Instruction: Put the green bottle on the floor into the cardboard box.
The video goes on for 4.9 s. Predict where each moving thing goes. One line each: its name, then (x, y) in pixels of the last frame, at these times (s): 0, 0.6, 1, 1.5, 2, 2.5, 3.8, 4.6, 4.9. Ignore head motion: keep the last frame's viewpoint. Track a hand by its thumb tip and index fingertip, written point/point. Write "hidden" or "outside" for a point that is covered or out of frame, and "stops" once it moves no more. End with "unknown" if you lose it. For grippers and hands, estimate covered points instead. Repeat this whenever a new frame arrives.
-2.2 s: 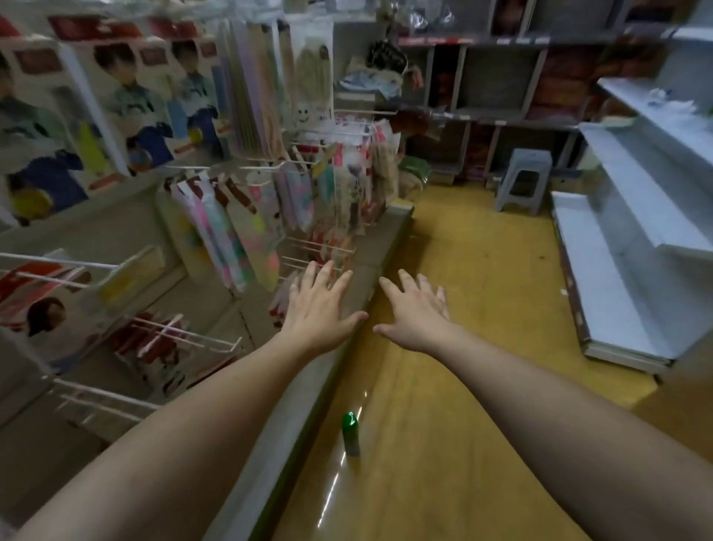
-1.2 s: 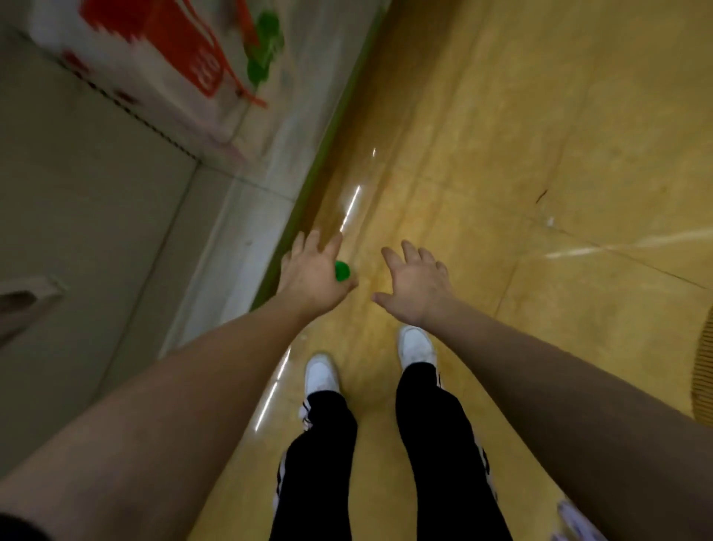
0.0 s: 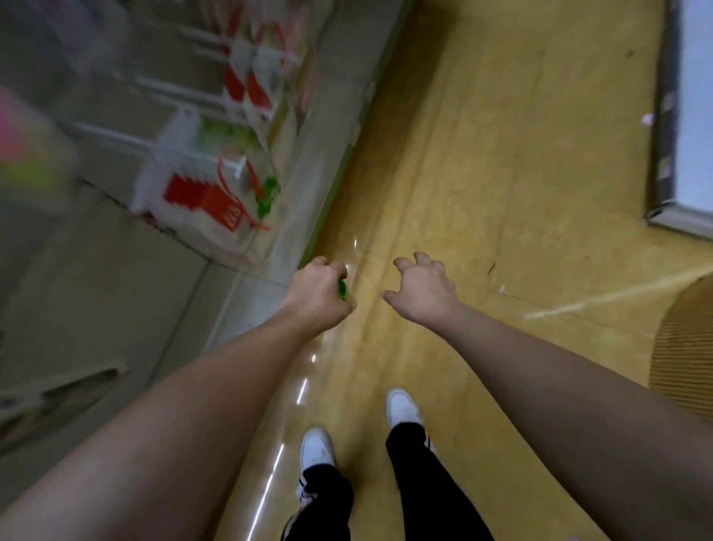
green spray can with blue label: (342, 289) outside hidden hidden hidden hidden hidden hidden hidden

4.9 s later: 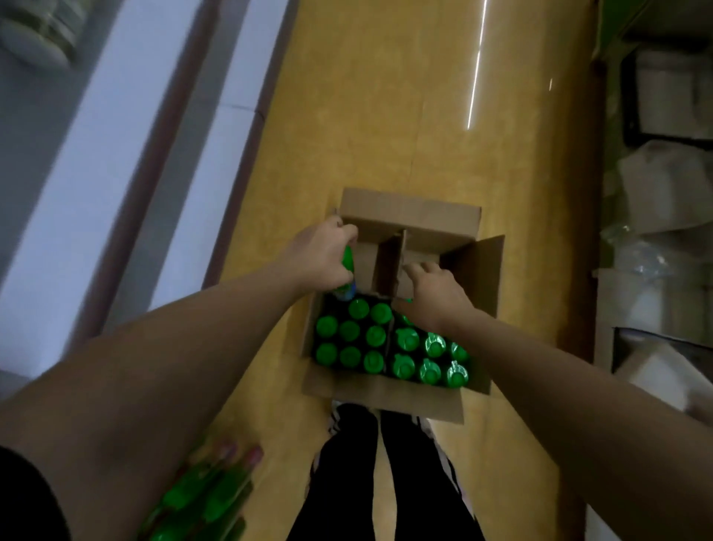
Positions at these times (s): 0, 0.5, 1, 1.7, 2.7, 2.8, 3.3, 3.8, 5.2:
green spray can with blue label: (345, 271) (339, 302) (342, 310) hidden hidden hidden hidden hidden hidden
green spray can with pink label: hidden hidden hidden hidden (211, 536) (211, 536) (211, 536) (211, 532) outside
green spray can with pink label: hidden hidden hidden hidden (225, 494) (225, 494) (225, 494) (224, 501) outside
left hand: (349, 274)/(348, 247) (340, 312)/(339, 288) (347, 318)/(344, 299) (309, 323)/(287, 304) outside outside (227, 536)/(183, 537) outside/(201, 532) unknown
right hand: (392, 302)/(405, 265) (389, 323)/(399, 297) (385, 310)/(397, 286) (344, 321)/(343, 286) (226, 538)/(189, 505) outside/(188, 514) (231, 530)/(200, 511) (231, 506)/(212, 505) unknown

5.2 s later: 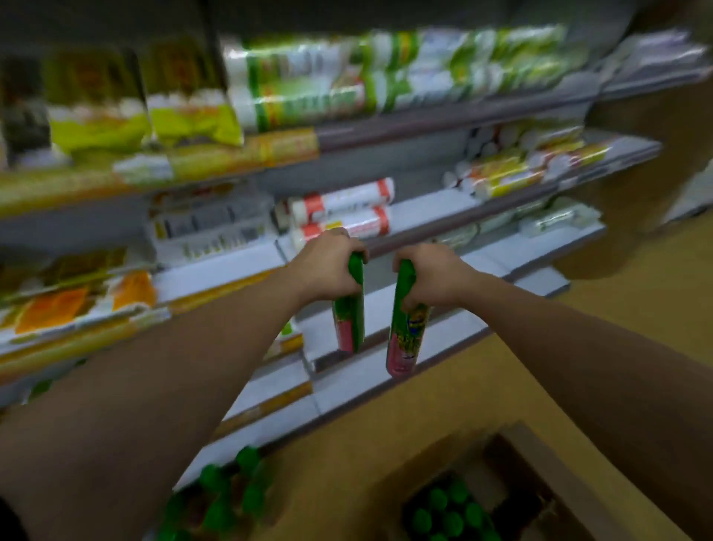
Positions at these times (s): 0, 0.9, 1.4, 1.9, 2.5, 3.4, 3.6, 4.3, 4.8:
green spray can with pink label: (350, 307) (604, 291) (559, 390) (519, 453) (498, 487) (514, 483) (514, 483) hidden hidden
green spray can with pink label: (407, 320) (671, 318) (589, 415) (539, 470) (510, 503) (528, 508) (528, 508) hidden hidden
left hand: (359, 291)/(363, 263) (624, 289)/(640, 265) (565, 397)/(579, 384) (516, 459)/(526, 448) (494, 494)/(507, 489) (572, 469)/(587, 437) (648, 436)/(660, 392) outside/(709, 196) (388, 193)/(369, 119)
right hand: (402, 308)/(396, 270) (660, 301)/(678, 272) (597, 413)/(611, 401) (532, 479)/(551, 470) (509, 515)/(516, 503) (575, 489)/(606, 471) (645, 445)/(696, 435) outside (412, 208)/(445, 129)

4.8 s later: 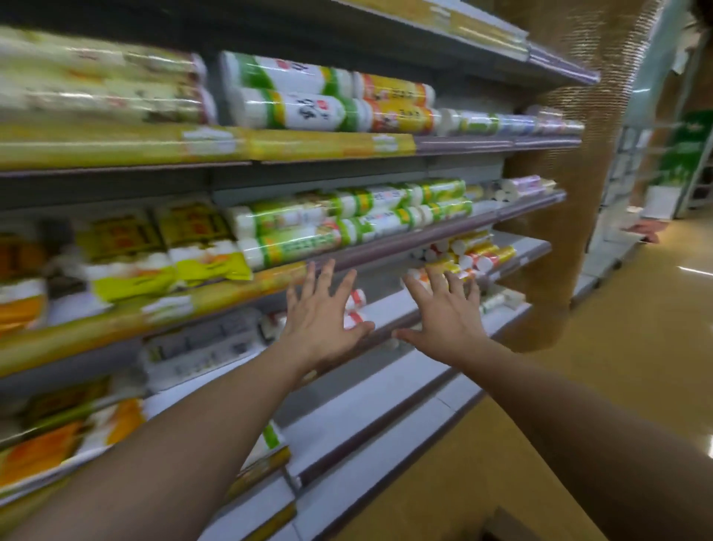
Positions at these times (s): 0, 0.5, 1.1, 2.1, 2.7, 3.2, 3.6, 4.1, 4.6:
green spray can: hidden hidden outside outside outside outside outside (303, 382) (482, 296)
green spray can with pink label: hidden hidden outside outside outside outside outside (410, 402) (560, 315)
left hand: (374, 317)/(352, 265) (128, 410)/(94, 348) outside outside outside outside outside/(187, 492) (336, 324)/(322, 254) (512, 246)/(492, 191)
right hand: (391, 326)/(405, 270) (144, 417)/(160, 335) outside/(133, 522) outside outside outside outside/(265, 482) (392, 353)/(405, 285) (545, 264)/(551, 211)

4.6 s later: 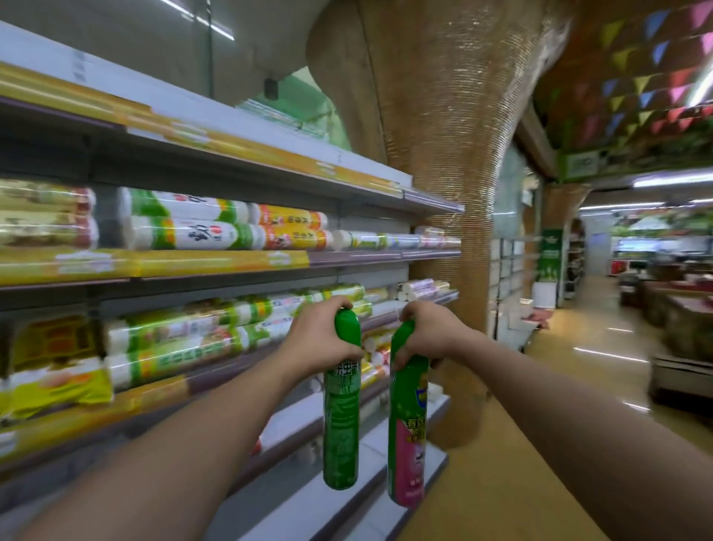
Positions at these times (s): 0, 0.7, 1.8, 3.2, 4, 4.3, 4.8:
green spray can: (342, 402) (438, 440) outside outside outside hidden hidden
green spray can with pink label: (408, 415) (483, 454) outside outside hidden hidden hidden
left hand: (366, 353)/(351, 305) (455, 417)/(453, 379) outside outside (452, 442)/(440, 393) (342, 419)/(330, 366) outside
right hand: (392, 368)/(400, 320) (472, 426)/(478, 396) outside outside (461, 444)/(469, 405) (366, 407)/(372, 359) (32, 537)/(71, 430)

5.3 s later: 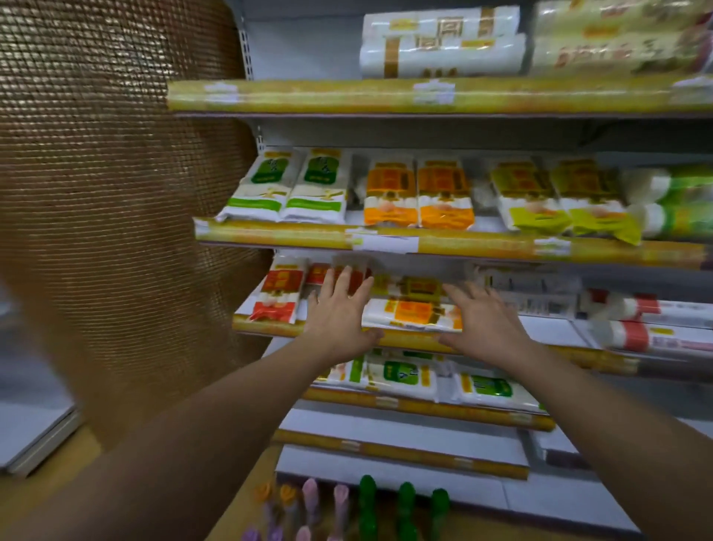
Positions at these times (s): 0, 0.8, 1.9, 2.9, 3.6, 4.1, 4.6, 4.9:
green spray can with pink label: hidden (379, 480) (374, 524) (474, 401) outside outside outside outside
green spray can with pink label: hidden (408, 488) (397, 533) (517, 449) outside outside outside outside
left hand: (384, 327)/(370, 273) (378, 447)/(361, 410) (374, 540)/(372, 514) (485, 399)/(478, 350) outside outside outside outside
right hand: (431, 334)/(443, 280) (400, 453)/(401, 419) outside/(398, 528) (503, 434)/(505, 408) outside outside outside outside

